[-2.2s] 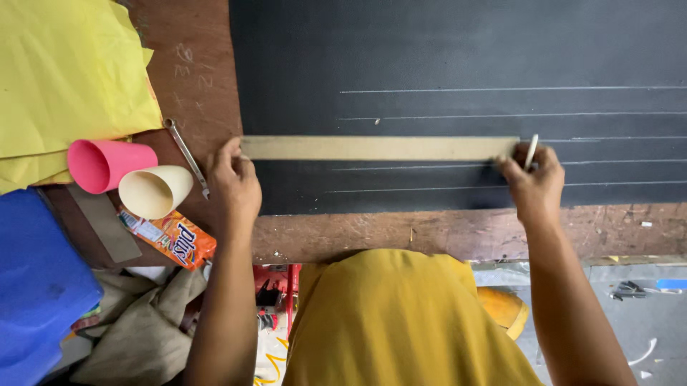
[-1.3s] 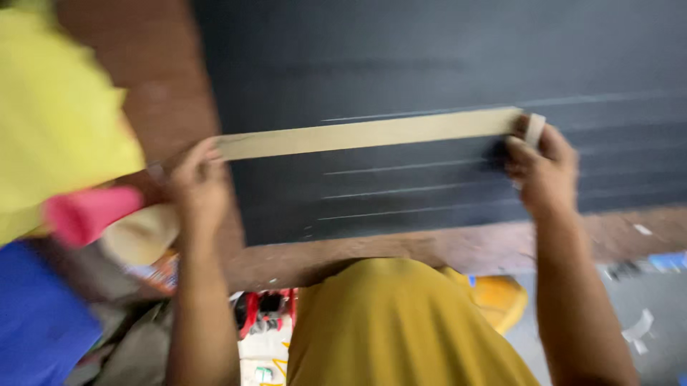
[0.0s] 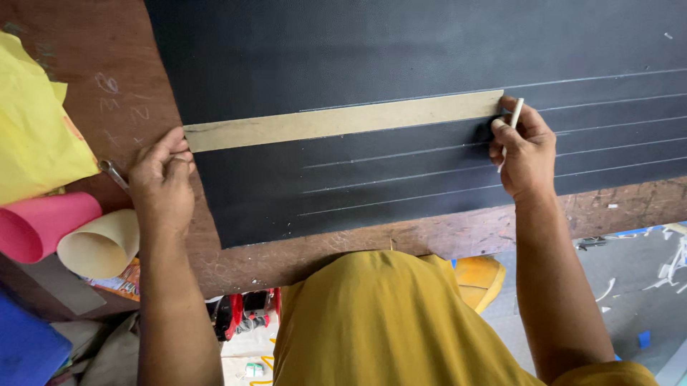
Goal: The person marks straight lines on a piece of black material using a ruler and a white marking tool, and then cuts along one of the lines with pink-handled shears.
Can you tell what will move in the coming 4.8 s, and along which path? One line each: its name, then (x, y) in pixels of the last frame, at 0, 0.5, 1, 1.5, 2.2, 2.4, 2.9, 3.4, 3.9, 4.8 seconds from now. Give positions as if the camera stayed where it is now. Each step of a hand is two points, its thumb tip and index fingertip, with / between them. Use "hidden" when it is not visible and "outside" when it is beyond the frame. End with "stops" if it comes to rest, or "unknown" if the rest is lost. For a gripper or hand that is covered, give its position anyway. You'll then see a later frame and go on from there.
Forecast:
tan cardboard ruler strip: (343, 121) (346, 118) (345, 118) (344, 117) (343, 121) (346, 118) (348, 115) (335, 118) (336, 126) (335, 132)
white marking pencil: (514, 118) (515, 115) (515, 115) (514, 114) (514, 119) (516, 117) (516, 116) (513, 101) (192, 103) (263, 108)
left hand: (179, 156)/(183, 129) (181, 157)/(183, 129) (178, 157)/(183, 130) (178, 160)/(182, 131) (183, 160)/(180, 132) (184, 158)/(181, 131) (183, 158)/(183, 128) (272, 166)/(254, 150) (329, 175)/(312, 136) (311, 171)/(311, 135)
right hand: (496, 122)/(500, 102) (498, 118)/(501, 97) (498, 120)/(502, 99) (496, 119)/(499, 99) (495, 123)/(500, 103) (497, 119)/(501, 101) (497, 117)/(503, 97) (537, 78)/(507, 92) (175, 106)/(183, 105) (261, 117)/(260, 115)

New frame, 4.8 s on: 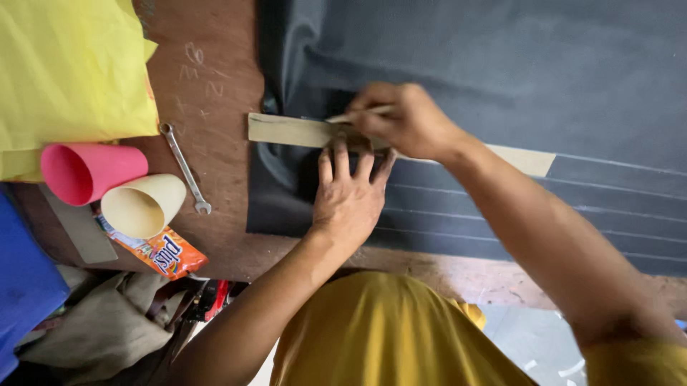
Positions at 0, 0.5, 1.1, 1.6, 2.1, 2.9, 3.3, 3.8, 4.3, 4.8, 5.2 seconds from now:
tan cardboard ruler strip: (413, 153) (404, 146) (395, 149) (388, 140) (405, 145) (435, 146) (436, 146) (436, 145) (431, 145) stops
white marking pencil: (361, 114) (412, 120) (344, 112) (355, 52) (575, 189) (609, 194) (605, 192) (605, 182) (600, 181) stops
left hand: (378, 184)/(390, 150) (379, 186)/(390, 146) (372, 184)/(379, 142) (370, 185)/(380, 142) (363, 179)/(376, 147) (286, 152)/(281, 106) (285, 144)/(286, 108) (284, 143)/(285, 109) (286, 143)/(287, 109) (288, 146)/(287, 115) (289, 150)/(290, 119)
right hand: (357, 122)/(354, 119) (404, 126)/(403, 121) (341, 117)/(340, 110) (356, 49)/(355, 51) (610, 161)/(576, 188) (574, 181)/(589, 178) (573, 179)/(584, 179) (570, 168)/(580, 169) (565, 173)/(576, 172) (567, 170)/(575, 175) (565, 170)/(574, 179)

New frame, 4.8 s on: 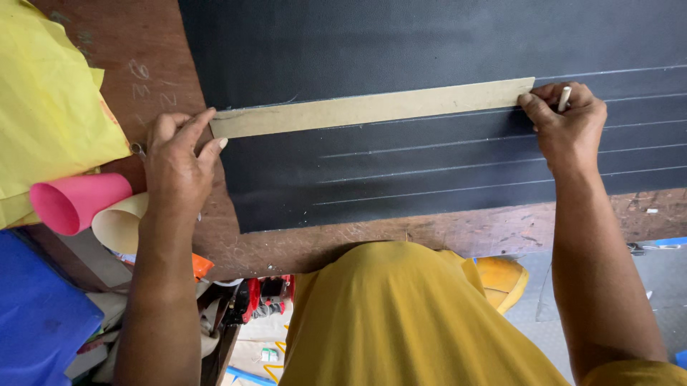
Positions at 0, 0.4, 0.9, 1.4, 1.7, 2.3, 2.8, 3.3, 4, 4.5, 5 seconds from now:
white marking pencil: (564, 100) (561, 102) (564, 104) (560, 113) (558, 116) (556, 115) (560, 109) (561, 105) (559, 105) (560, 104) (558, 110)
right hand: (526, 94)/(536, 98) (524, 96)/(537, 102) (527, 98)/(538, 105) (525, 105)/(534, 117) (523, 109)/(531, 119) (522, 109)/(529, 119) (525, 101)/(535, 112) (526, 98)/(536, 107) (525, 100)/(534, 109) (524, 101)/(533, 109) (524, 106)/(535, 111)

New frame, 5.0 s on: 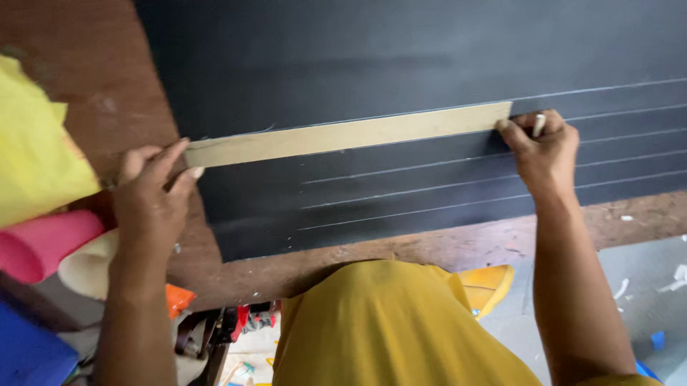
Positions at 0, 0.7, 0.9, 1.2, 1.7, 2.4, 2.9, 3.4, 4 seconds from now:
tan cardboard ruler strip: (348, 135) (348, 133) (347, 133) (344, 135) (336, 135) (333, 141) (333, 144) (339, 143) (341, 125)
white marking pencil: (538, 125) (536, 124) (536, 120) (488, 146) (320, 168) (297, 173) (408, 148) (509, 126) (529, 102)
left hand: (199, 171)/(186, 140) (197, 169)/(184, 138) (191, 171)/(174, 134) (233, 146)/(231, 130) (250, 142)/(227, 138) (248, 147)/(229, 140) (246, 154)/(226, 144) (193, 142)/(176, 135) (174, 154)/(172, 143)
right hand: (504, 122)/(515, 126) (501, 119)/(513, 125) (516, 119)/(519, 128) (504, 141)/(493, 156) (331, 179)/(334, 173) (309, 184)/(308, 181) (189, 253)/(168, 238) (501, 118)/(503, 124) (494, 97)/(500, 95)

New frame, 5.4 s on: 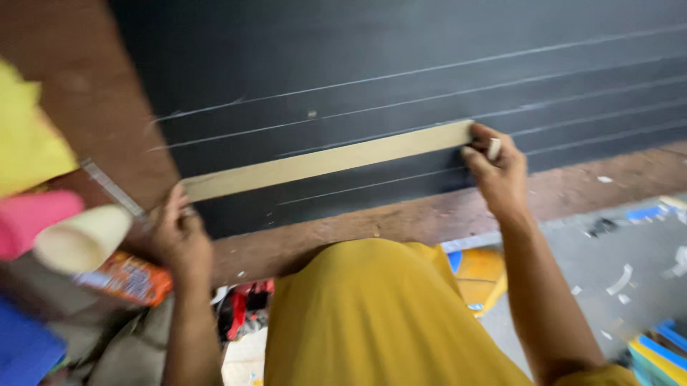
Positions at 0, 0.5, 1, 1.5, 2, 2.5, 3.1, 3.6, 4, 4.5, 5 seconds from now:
tan cardboard ruler strip: (328, 161) (333, 155) (334, 155) (334, 150) (336, 149) (331, 152) (333, 152) (334, 150) (335, 150) (332, 152) (319, 147)
white marking pencil: (493, 150) (497, 147) (497, 145) (504, 146) (504, 147) (503, 153) (504, 152) (504, 148) (504, 147) (506, 163) (359, 153)
left hand: (184, 212)/(178, 183) (191, 211)/(184, 178) (190, 210)/(185, 178) (189, 205)/(184, 181) (190, 205)/(189, 181) (187, 198)/(186, 180) (189, 199)/(187, 181) (187, 206)/(187, 183) (188, 211)/(186, 183) (192, 188)/(186, 183) (241, 166)/(216, 168)
right hand: (465, 150)/(471, 128) (470, 145)/(475, 125) (469, 144)/(474, 124) (475, 143)/(479, 127) (476, 142)/(478, 127) (481, 151)/(480, 133) (480, 150)/(480, 133) (479, 147)/(478, 129) (479, 145)/(478, 128) (503, 135)/(493, 132) (355, 158)/(352, 152)

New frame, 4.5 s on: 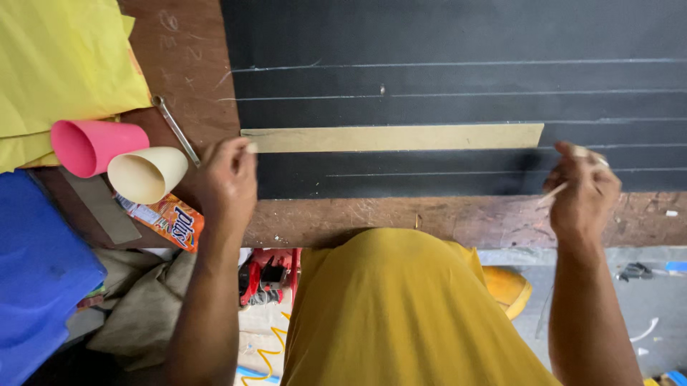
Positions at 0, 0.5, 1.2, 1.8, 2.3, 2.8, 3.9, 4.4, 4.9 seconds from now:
tan cardboard ruler strip: (391, 138) (379, 131) (399, 126) (364, 132) (389, 124) (371, 134) (385, 129) (390, 125) (396, 129)
white marking pencil: (565, 184) (425, 141) (243, 106) (386, 109) (193, 111) (382, 170) hidden hidden (515, 156)
left hand: (253, 147)/(249, 142) (301, 135)/(276, 134) (321, 173)/(308, 132) (320, 172)/(314, 131) (310, 171)/(308, 137) (298, 156)/(319, 132) (342, 155)/(315, 129) (343, 151)/(317, 128) (271, 141)/(281, 107)
right hand: (568, 155)/(556, 150) (421, 145)/(417, 139) (242, 114)/(246, 105) (383, 116)/(387, 113) (192, 120)/(185, 110) (386, 181)/(383, 168) (323, 187)/(316, 180) (280, 219)/(261, 207) (509, 159)/(512, 163)

